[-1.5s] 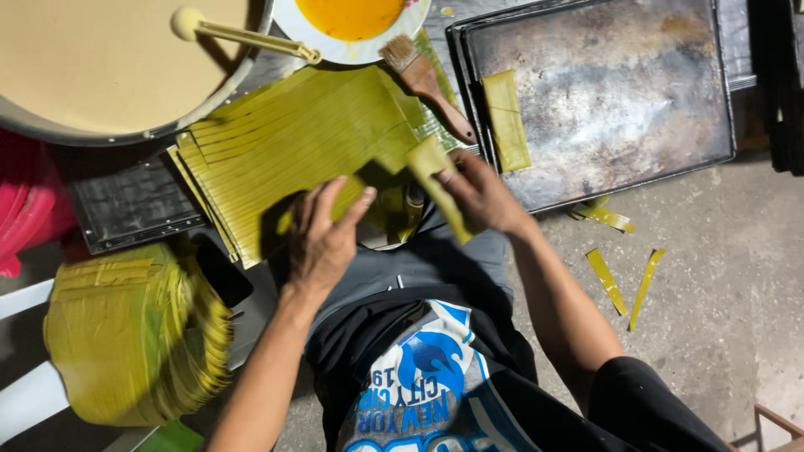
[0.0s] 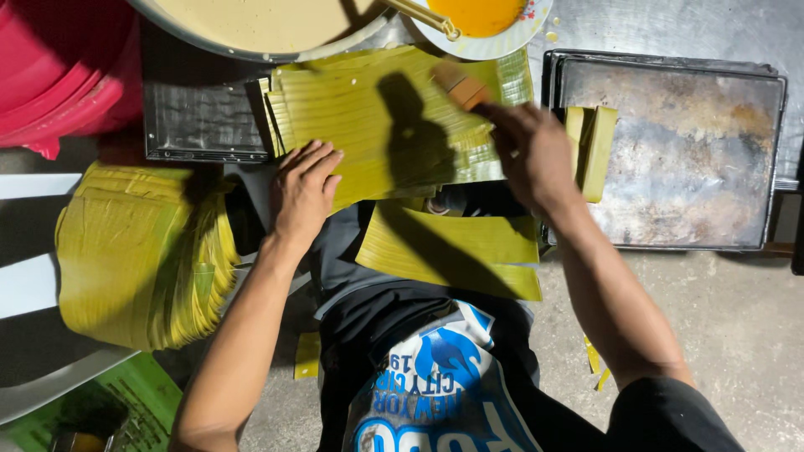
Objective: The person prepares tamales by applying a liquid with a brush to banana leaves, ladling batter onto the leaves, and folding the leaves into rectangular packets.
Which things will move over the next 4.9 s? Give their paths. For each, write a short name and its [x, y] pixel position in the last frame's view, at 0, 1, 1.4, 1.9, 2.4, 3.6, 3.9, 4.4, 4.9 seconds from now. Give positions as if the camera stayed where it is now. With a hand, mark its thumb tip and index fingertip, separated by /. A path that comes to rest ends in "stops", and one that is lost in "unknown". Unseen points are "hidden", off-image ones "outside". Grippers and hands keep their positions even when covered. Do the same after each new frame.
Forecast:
wooden-handled pastry brush: [470, 94] [523, 49] [485, 71] [363, 152] [525, 38] [416, 148] [377, 161] [441, 138] [527, 107]
small yellow plastic ladle: [412, 10] [412, 10] [412, 10] [412, 10] [412, 10] [412, 10] [412, 10] [412, 10] outside
yellow-green banana leaf wrapper: [371, 126] [425, 212] [378, 122] [367, 119] [429, 201] [366, 120] [367, 113] [375, 116] [374, 121]
left hand: [338, 175]/[341, 155] [386, 247]/[390, 246] [361, 172]/[356, 145] [327, 182]/[328, 169] [414, 247]/[408, 239] [351, 194]/[350, 178] [332, 184]/[341, 169] [346, 176]/[348, 167] [349, 179]/[346, 171]
right hand: [499, 135]/[484, 109] [537, 93]/[538, 58] [508, 113]/[505, 91] [405, 172]/[388, 149] [548, 74]/[546, 36] [456, 157]/[445, 141] [418, 173]/[412, 158] [469, 6]/[461, 9] outside

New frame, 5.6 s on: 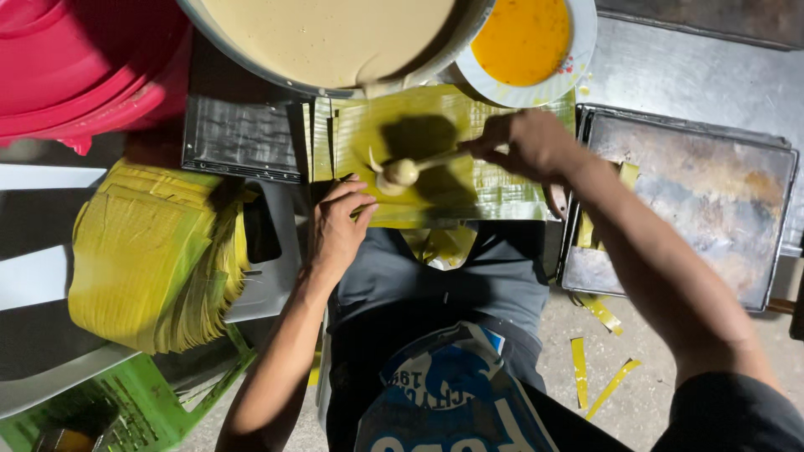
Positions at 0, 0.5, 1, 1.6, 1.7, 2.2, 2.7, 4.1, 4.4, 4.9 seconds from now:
wooden-handled pastry brush: [553, 198] [553, 198] [553, 198] [553, 198] [553, 198] [553, 198] [553, 198] [553, 198] [553, 198] [550, 155]
small yellow plastic ladle: [440, 159] [474, 197] [456, 46] stops
yellow-green banana leaf wrapper: [404, 163] [432, 173] [433, 163] [436, 183] [433, 184] [443, 182] [439, 180] [624, 290] [645, 288] [618, 284]
left hand: [375, 206]/[371, 199] [381, 227]/[382, 217] [378, 157]/[376, 139] [385, 180]/[380, 174] [378, 179]/[373, 170] [379, 151]/[373, 127] [383, 205]/[373, 153] [550, 264]/[554, 249] [563, 273]/[571, 260] [361, 222]/[368, 203]
right hand: [477, 151]/[466, 148] [503, 213]/[489, 192] [479, 108]/[475, 91] [442, 188]/[441, 159] [439, 195]/[446, 157] [441, 202]/[464, 161] [460, 171]/[471, 157] [630, 288]/[626, 291] [651, 283]/[661, 278] [544, 184]/[552, 152]

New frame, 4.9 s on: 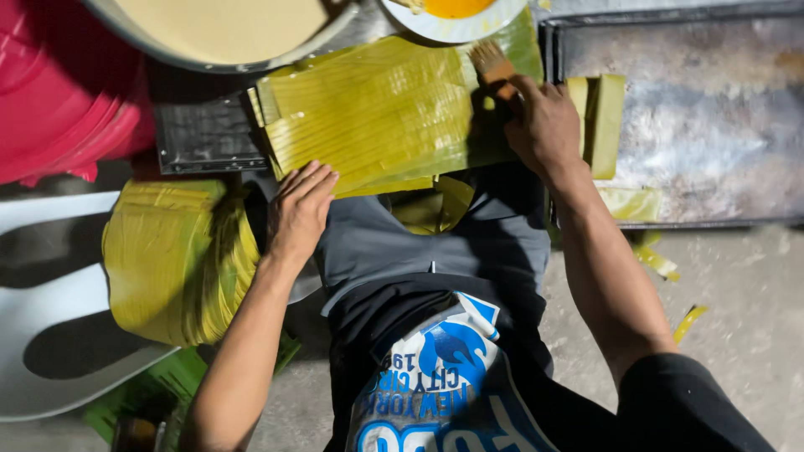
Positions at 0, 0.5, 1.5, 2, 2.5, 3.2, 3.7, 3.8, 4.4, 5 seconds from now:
wooden-handled pastry brush: [502, 79] outside [514, 60] [507, 78] stops
small yellow plastic ladle: [407, 4] [407, 4] [407, 4] hidden hidden [422, 138] outside stops
yellow-green banana leaf wrapper: [371, 123] [363, 130] [365, 121] [353, 104] [350, 114] [373, 122] [375, 122] [376, 128] [383, 122] [374, 113]
left hand: [333, 193]/[335, 173] [330, 198]/[336, 192] [331, 184]/[338, 172] [332, 176]/[332, 168] [331, 178]/[329, 168] [340, 193]/[338, 185] [344, 195]/[340, 187] [344, 197]/[341, 186] [333, 126]/[326, 119] [335, 129]/[332, 96]
right hand: [516, 115]/[516, 78] [549, 32]/[544, 15] [528, 90]/[522, 68] unknown

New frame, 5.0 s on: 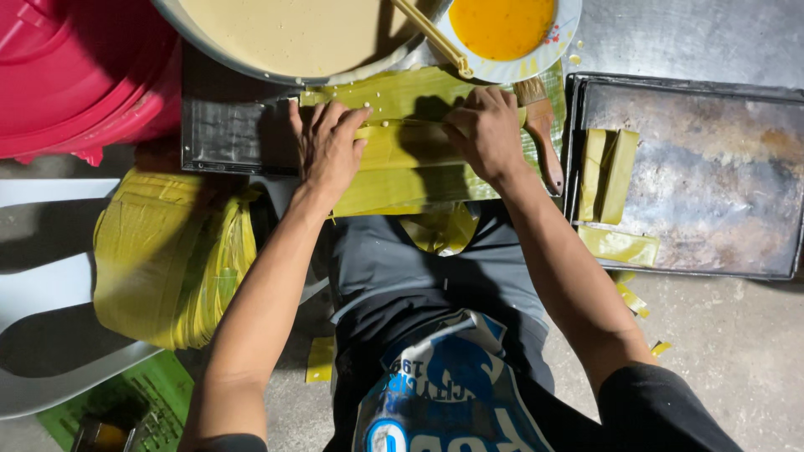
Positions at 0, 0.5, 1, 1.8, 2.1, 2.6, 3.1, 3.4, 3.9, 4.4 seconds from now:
wooden-handled pastry brush: [541, 128] [541, 128] [541, 128] [541, 128] [541, 128] [541, 128] [541, 128] [539, 124] [514, 112] [526, 110]
yellow-green banana leaf wrapper: [408, 138] [404, 159] [410, 155] [400, 155] [412, 165] [611, 191] [656, 171] [645, 186] stops
left hand: [364, 147]/[367, 116] [357, 175]/[354, 161] [360, 140]/[351, 111] [365, 177]/[384, 162] [383, 145]/[383, 137] [466, 169]/[471, 156] [366, 218]/[372, 196] [340, 212]/[347, 202] [356, 211]/[356, 201] [355, 196]/[355, 189]
right hand: [449, 132]/[448, 121] [445, 180]/[452, 141] [439, 186]/[453, 146] [427, 164]/[434, 137] [440, 185]/[435, 146] [613, 189]/[616, 184] [604, 168]/[637, 152] [540, 150]/[550, 110] [529, 139]/[526, 132] [530, 147]/[521, 132]

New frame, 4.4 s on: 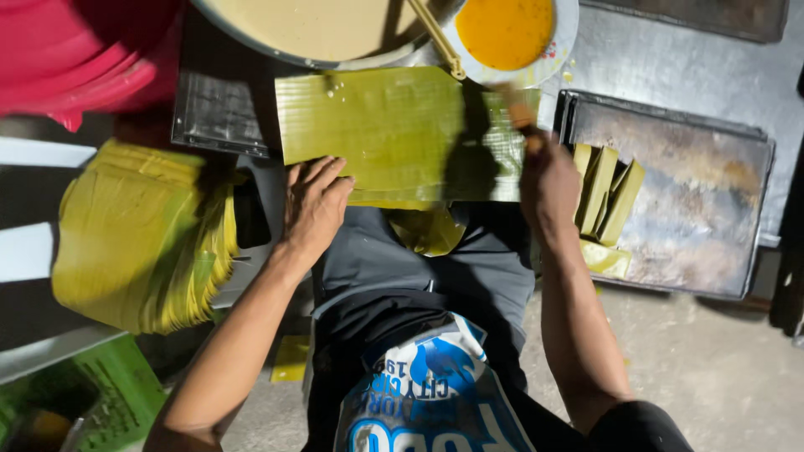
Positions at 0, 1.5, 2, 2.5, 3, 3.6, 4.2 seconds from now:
wooden-handled pastry brush: [523, 118] [545, 128] stops
small yellow plastic ladle: [433, 31] [418, 86] [460, 165] [457, 28] stops
green banana leaf wrapper: [402, 138] [404, 144] [400, 144] [400, 149] [405, 142] [407, 149] [420, 153]
left hand: [349, 188]/[349, 181] [344, 188]/[343, 184] [344, 195]/[344, 188] [342, 193]/[338, 192] [342, 148]/[338, 136] [333, 155]/[317, 139] [354, 201]/[324, 165]
right hand: [521, 156]/[513, 141] [480, 80]/[474, 83] [495, 183]/[476, 164] [464, 116]/[477, 71] [459, 173]/[453, 140] [471, 138]/[474, 134] [365, 143]/[352, 124]

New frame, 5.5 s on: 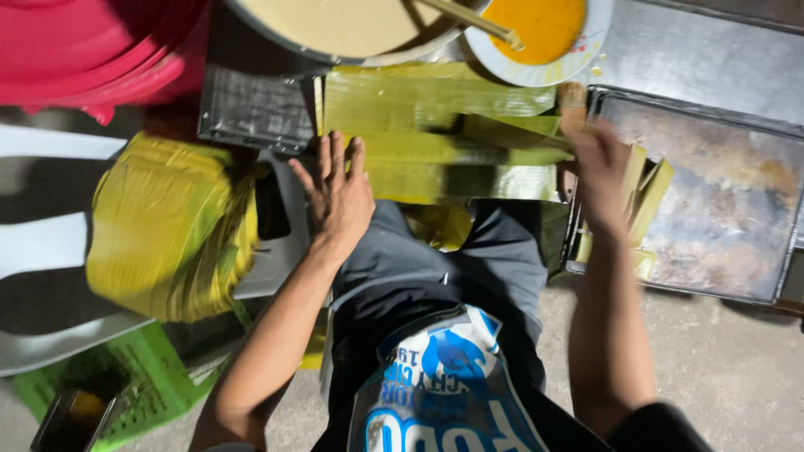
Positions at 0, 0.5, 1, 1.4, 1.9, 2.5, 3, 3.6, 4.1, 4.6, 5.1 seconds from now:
wooden-handled pastry brush: [573, 116] [573, 116] [573, 116] [573, 116] [573, 116] [573, 116] [573, 116] [573, 116] [573, 116] [562, 129] [563, 111]
green banana leaf wrapper: [440, 151] [443, 147] [432, 147] [431, 141] [435, 140] [438, 144] [414, 143] [665, 211] [676, 212] stops
thin green banana leaf strip: [515, 132] [642, 324] stops
left hand: [364, 177]/[355, 140] [383, 155]/[398, 136] [370, 149]/[382, 124] [363, 108]/[342, 85] [403, 152]/[381, 103] [395, 170]/[414, 152] [394, 147]/[389, 137] [411, 165]/[410, 159] [364, 209]/[374, 186] [357, 203]/[367, 184] [366, 201]/[366, 192]
right hand: [585, 153]/[591, 139] [495, 173]/[493, 141] [475, 165]/[480, 123] [461, 176]/[482, 129] [472, 159]/[476, 135] [488, 123]/[500, 109] [434, 167]/[436, 134] [674, 211]/[694, 202] [635, 188]/[669, 172] [553, 162]/[575, 128] [554, 143]/[573, 120]

